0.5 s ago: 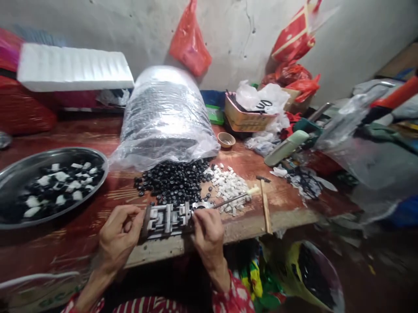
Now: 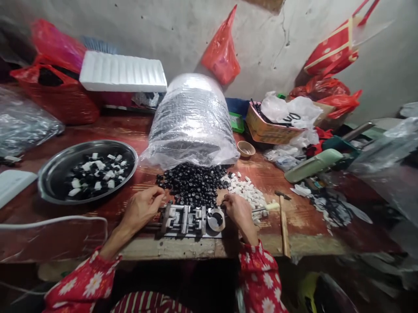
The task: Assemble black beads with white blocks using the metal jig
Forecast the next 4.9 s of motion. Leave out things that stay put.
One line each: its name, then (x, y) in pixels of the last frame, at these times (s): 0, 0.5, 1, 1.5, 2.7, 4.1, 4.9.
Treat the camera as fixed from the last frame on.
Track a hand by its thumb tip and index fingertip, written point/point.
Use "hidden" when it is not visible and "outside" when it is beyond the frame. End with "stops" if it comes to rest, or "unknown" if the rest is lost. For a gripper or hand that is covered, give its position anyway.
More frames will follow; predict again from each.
left hand: (164, 195)/(165, 197) (165, 199)/(172, 201) (168, 201)/(174, 203) (167, 198)/(169, 198) (175, 213)/(179, 209) (179, 213)/(181, 211) (170, 213)/(175, 210)
right hand: (227, 203)/(225, 204) (220, 203)/(218, 201) (197, 213)/(195, 213) (196, 213)/(195, 213) (205, 220)/(197, 215) (231, 203)/(227, 197) (191, 226)/(179, 205)

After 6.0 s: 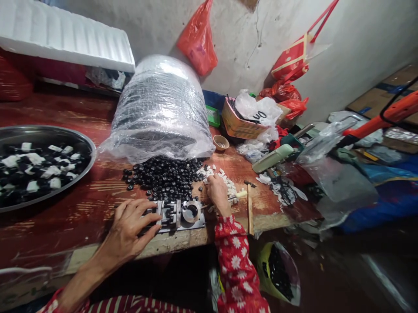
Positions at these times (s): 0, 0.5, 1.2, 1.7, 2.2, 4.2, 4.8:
metal jig lever with cream handle: (231, 197) (231, 197) (231, 197) (221, 200) (212, 247) (224, 239) (225, 204)
left hand: (156, 223)/(160, 218) (155, 223)/(160, 218) (154, 222)/(151, 208) (159, 223)/(161, 203) (155, 222)/(157, 203) unknown
right hand: (210, 183)/(206, 183) (201, 187)/(197, 190) (156, 204)/(161, 203) (220, 196)/(221, 197) (221, 262)/(211, 252) (218, 243)/(224, 248) (215, 205)/(211, 196)

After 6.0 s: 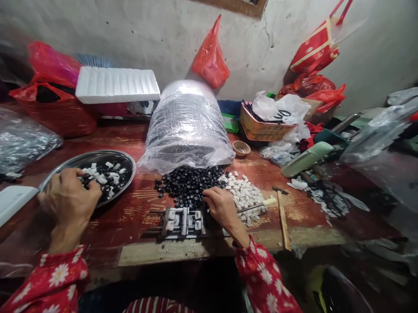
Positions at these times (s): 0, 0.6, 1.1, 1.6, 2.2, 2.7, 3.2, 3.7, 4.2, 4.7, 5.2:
left hand: (92, 177)/(87, 171) (177, 186)/(178, 185) (172, 224)/(176, 224) (173, 224)/(173, 227) (168, 217)/(170, 217) (164, 197)/(167, 196) (178, 198)/(175, 200) (176, 198)/(179, 196) (174, 213)/(177, 213) (175, 212)/(174, 216) (177, 213)/(177, 213)
right hand: (205, 196)/(201, 195) (197, 196)/(193, 196) (197, 225)/(193, 228) (197, 228)/(193, 227) (219, 212)/(212, 207) (226, 196)/(223, 197) (202, 214)/(200, 214) (195, 215)/(194, 214) (197, 213)/(194, 215) (194, 215)/(193, 215) (229, 191)/(226, 192)

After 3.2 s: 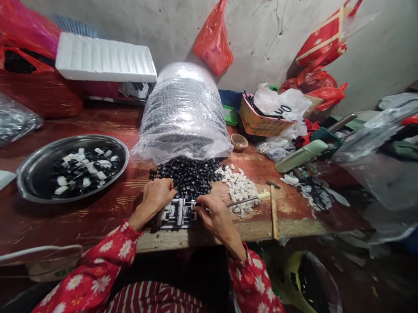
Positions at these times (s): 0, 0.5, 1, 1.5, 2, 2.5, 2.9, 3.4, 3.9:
left hand: (174, 190)/(170, 191) (171, 189)/(175, 187) (169, 205)/(172, 205) (171, 204)/(170, 207) (172, 205)/(172, 204) (171, 203)/(171, 201) (177, 217)/(181, 205) (180, 220)/(182, 215) (179, 217)/(184, 211)
right hand: (198, 206)/(196, 206) (190, 206)/(189, 206) (192, 205)/(190, 207) (190, 206)/(189, 207) (225, 184)/(222, 185) (199, 202)/(193, 204) (188, 208)/(179, 209) (224, 210)/(219, 209) (235, 215)/(229, 210)

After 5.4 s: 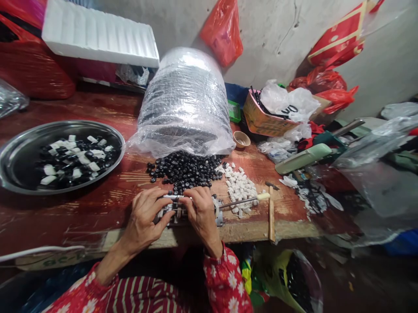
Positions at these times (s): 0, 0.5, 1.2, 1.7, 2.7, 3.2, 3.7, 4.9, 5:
metal jig lever with cream handle: (242, 202) (244, 202) (246, 212) (231, 252) (211, 268) (226, 246) (236, 231) (244, 201) (244, 201)
left hand: (170, 209)/(173, 202) (176, 210)/(180, 201) (171, 218)/(175, 213) (170, 216)/(172, 198) (173, 228)/(169, 195) (170, 219)/(170, 199) (172, 222)/(174, 213) unknown
right hand: (183, 195)/(182, 197) (239, 197)/(238, 196) (241, 212)/(242, 211) (236, 268)/(223, 253) (213, 282)/(200, 271) unknown

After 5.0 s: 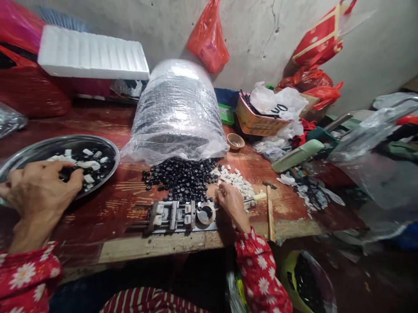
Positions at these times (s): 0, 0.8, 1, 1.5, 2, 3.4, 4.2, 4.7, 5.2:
right hand: (222, 192)/(219, 191) (175, 202)/(175, 205) (176, 209)/(174, 212) (172, 224)/(172, 225) (174, 224)/(170, 222) (189, 202)/(182, 204) (180, 206)/(171, 209) (177, 206)/(174, 207) (176, 207)/(171, 207)

